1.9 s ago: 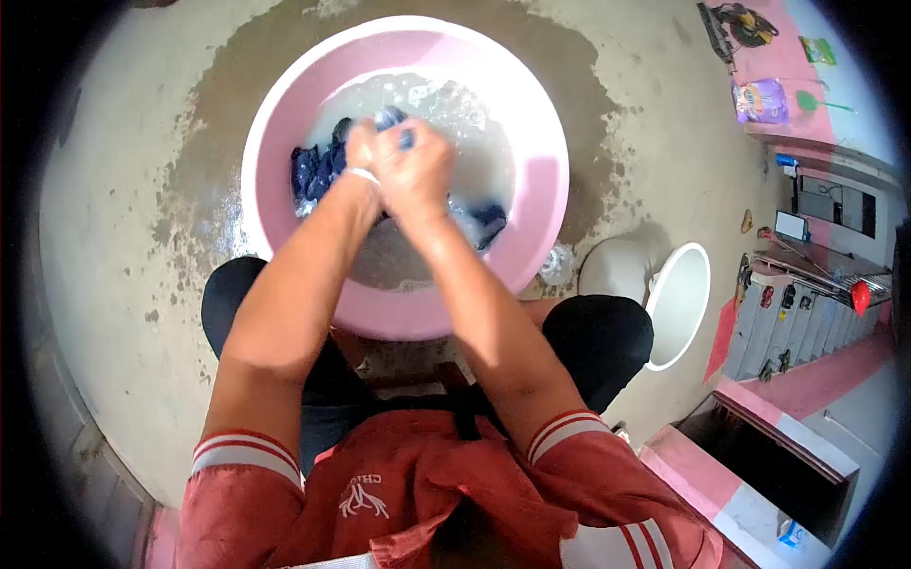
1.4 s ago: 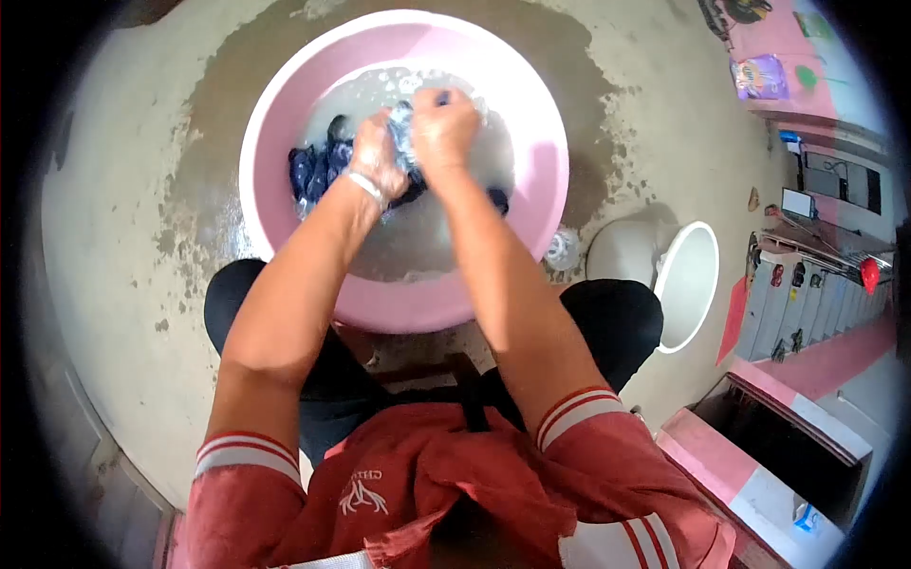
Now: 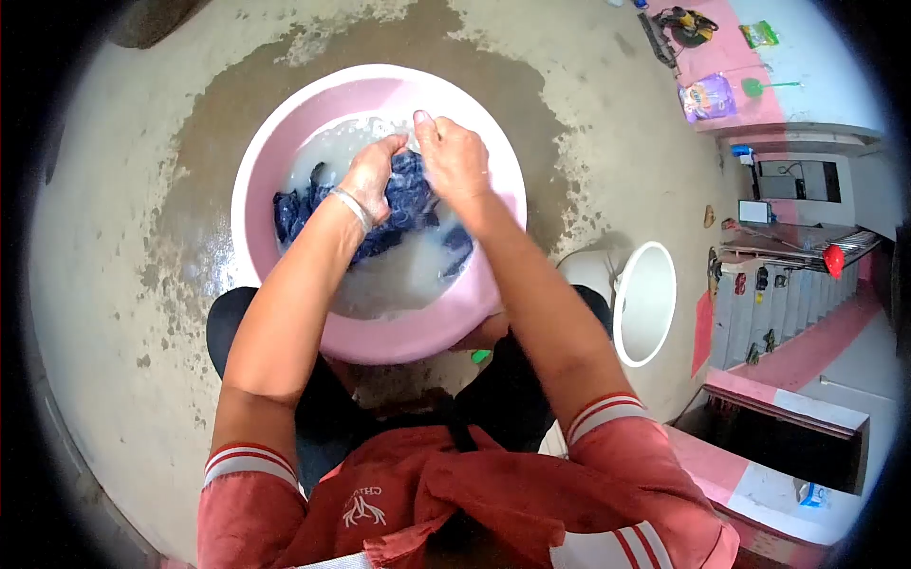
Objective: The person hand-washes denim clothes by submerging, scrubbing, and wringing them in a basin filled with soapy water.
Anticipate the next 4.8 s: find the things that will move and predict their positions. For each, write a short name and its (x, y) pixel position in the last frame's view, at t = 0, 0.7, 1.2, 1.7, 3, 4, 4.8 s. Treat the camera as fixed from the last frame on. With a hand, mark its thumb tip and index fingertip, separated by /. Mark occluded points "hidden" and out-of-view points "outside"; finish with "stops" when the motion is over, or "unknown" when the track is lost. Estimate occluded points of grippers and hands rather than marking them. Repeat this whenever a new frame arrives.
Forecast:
dark blue denim garment: (404, 196) (380, 199) (412, 199) (456, 172) (310, 215) (421, 176) (392, 202)
left hand: (403, 130)/(421, 145) (355, 117)/(378, 127) (419, 144)/(438, 155) (426, 164)/(427, 168) (371, 142)/(382, 149) (399, 128)/(428, 139) (360, 176)/(351, 158)
right hand: (417, 119)/(428, 140) (373, 140)/(380, 146) (430, 114)/(433, 133) (513, 155)/(508, 146) (342, 171)/(354, 180) (467, 91)/(423, 118) (458, 176)/(460, 154)

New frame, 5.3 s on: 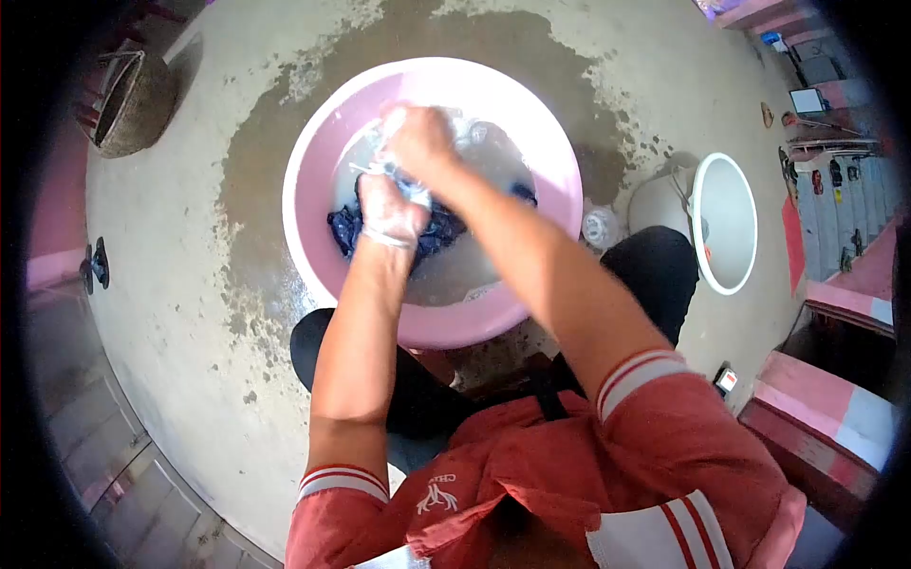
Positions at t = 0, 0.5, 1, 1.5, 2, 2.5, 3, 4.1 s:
dark blue denim garment: (423, 216) (404, 248) (428, 174) (353, 224) (432, 173) (411, 241) (465, 139) (468, 199)
left hand: (380, 143)/(396, 128) (364, 153)/(372, 148) (372, 147)/(392, 145) (385, 144)/(400, 147) (371, 142)/(391, 142) (419, 137)/(429, 145) (384, 128)/(415, 132) (430, 146)/(443, 155)
right hand: (362, 140)/(371, 143) (350, 171)/(347, 162) (447, 113)/(445, 112) (369, 149)/(380, 157) (444, 135)/(444, 122) (374, 155)/(387, 153) (464, 55)/(450, 60) (468, 136)/(479, 119)

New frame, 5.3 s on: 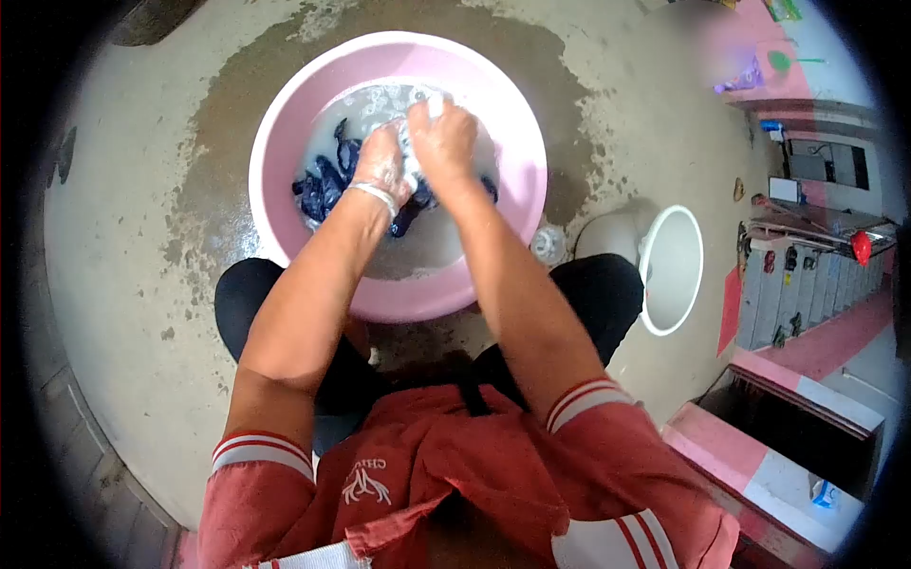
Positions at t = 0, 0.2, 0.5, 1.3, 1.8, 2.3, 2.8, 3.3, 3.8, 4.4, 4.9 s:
dark blue denim garment: (410, 192) (397, 206) (415, 170) (415, 183) (399, 161) (415, 189) (443, 164) (404, 147) (331, 174) (443, 159) (347, 173)
left hand: (400, 118)/(419, 118) (400, 121)/(404, 129) (378, 114)/(387, 124) (411, 123)/(412, 134) (373, 95)/(371, 98) (398, 124)/(416, 122) (445, 174)/(440, 172) (367, 118)/(373, 117) (380, 116)/(390, 124) (428, 148)/(417, 161) (404, 123)/(420, 124)
right hand: (404, 114)/(410, 123) (403, 127)/(410, 129) (461, 161)/(454, 157) (421, 122)/(426, 127) (452, 167)/(456, 154) (399, 106)/(407, 121) (480, 80)/(474, 94) (465, 135)/(462, 118) (377, 138)/(383, 140) (493, 131)/(496, 123) (394, 113)/(405, 118)

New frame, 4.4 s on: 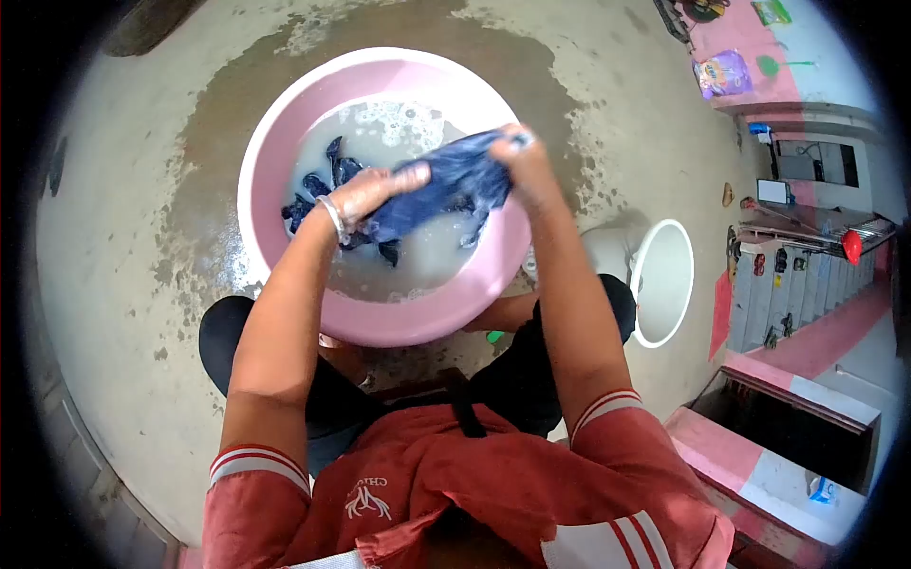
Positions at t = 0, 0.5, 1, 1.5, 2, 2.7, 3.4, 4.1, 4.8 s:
dark blue denim garment: (434, 185) (338, 202) (401, 173) (370, 204) (406, 184) (460, 213) (435, 209) (430, 230) (419, 243)
left hand: (419, 176)/(408, 186) (394, 149)/(411, 149) (379, 119)/(401, 122) (374, 121)/(395, 127) (369, 26)/(374, 40) (334, 170)/(335, 158) (382, 146)/(409, 150) (416, 186)/(416, 184) (394, 161)/(419, 159)
right hand: (486, 156)/(488, 147) (384, 141)/(395, 144) (464, 128)/(481, 121) (386, 193)/(376, 183) (436, 145)/(407, 147) (531, 131)/(515, 141) (500, 174)/(497, 166) (459, 190)/(452, 177) (400, 145)/(405, 149)

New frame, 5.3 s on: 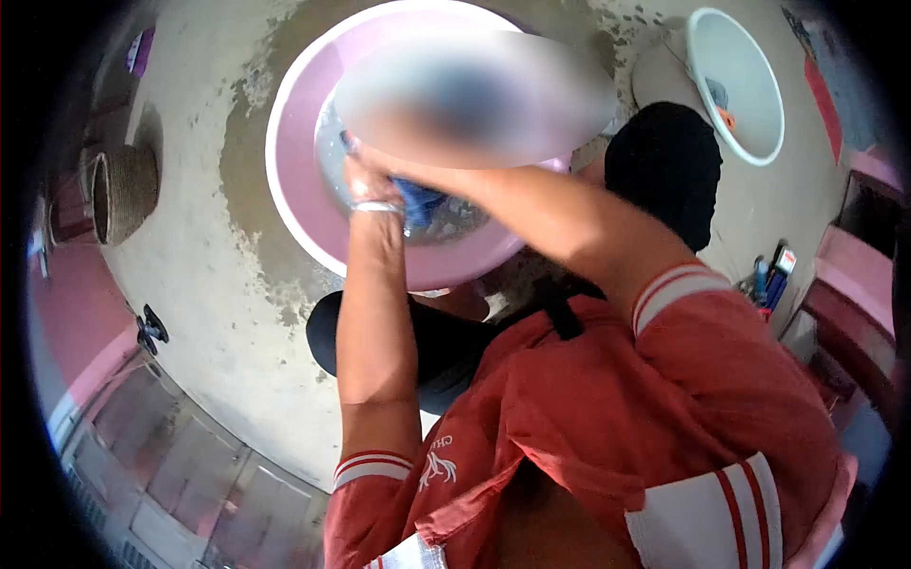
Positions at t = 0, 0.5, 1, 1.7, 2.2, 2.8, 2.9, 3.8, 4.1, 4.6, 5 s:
dark blue denim garment: (420, 196) (435, 190) (387, 174) (410, 175) (394, 170) (396, 152) (408, 154) (407, 175) (426, 147) (413, 143) (403, 132)
left hand: (361, 130)/(384, 116) (387, 135)/(393, 124) (310, 132)/(346, 117) (366, 144)/(386, 129) (318, 147)/(343, 133) (331, 153)/(349, 140) (326, 169)/(347, 146) (356, 148)/(365, 131) (345, 140)/(365, 123) (359, 131)/(388, 136) (341, 133)/(335, 127)
right hand: (358, 129)/(368, 126) (344, 118)/(366, 129) (392, 145)/(403, 133) (356, 118)/(367, 124) (391, 151)/(404, 133) (399, 119)/(385, 103) (344, 191)/(338, 178) (336, 138)/(348, 137) (350, 140)/(356, 140) (373, 106)/(373, 114) (424, 71)/(423, 53)

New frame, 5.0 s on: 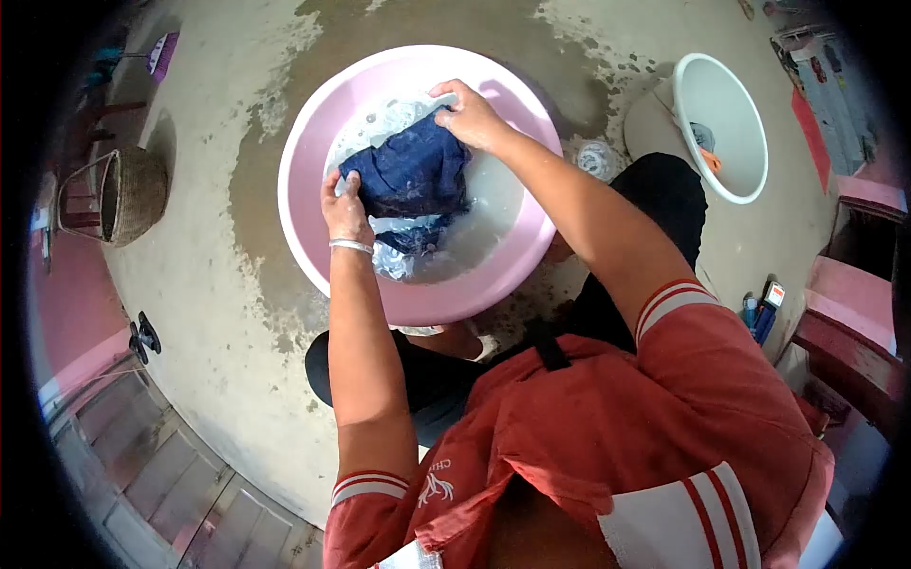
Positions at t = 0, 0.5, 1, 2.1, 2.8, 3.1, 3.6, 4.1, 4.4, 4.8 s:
dark blue denim garment: (410, 174) (421, 168) (422, 201) (422, 207) (424, 196) (425, 214) (421, 182) (419, 217) (413, 198) (421, 189)
left hand: (354, 170)/(348, 163) (377, 175)/(374, 173) (380, 169)/(394, 161) (378, 164)/(395, 151) (381, 176)/(396, 175) (369, 161)/(395, 155) (371, 166)/(388, 162) (372, 171)/(390, 160) (359, 168)/(376, 166) (358, 189)/(375, 184)
right hand: (433, 118)/(433, 100) (436, 126)/(429, 124) (366, 157)/(380, 160) (369, 156)/(388, 177) (405, 151)/(409, 142) (368, 156)/(386, 178) (409, 108)/(413, 129) (374, 171)/(375, 172) (381, 153)/(389, 157) (356, 210)/(368, 209)

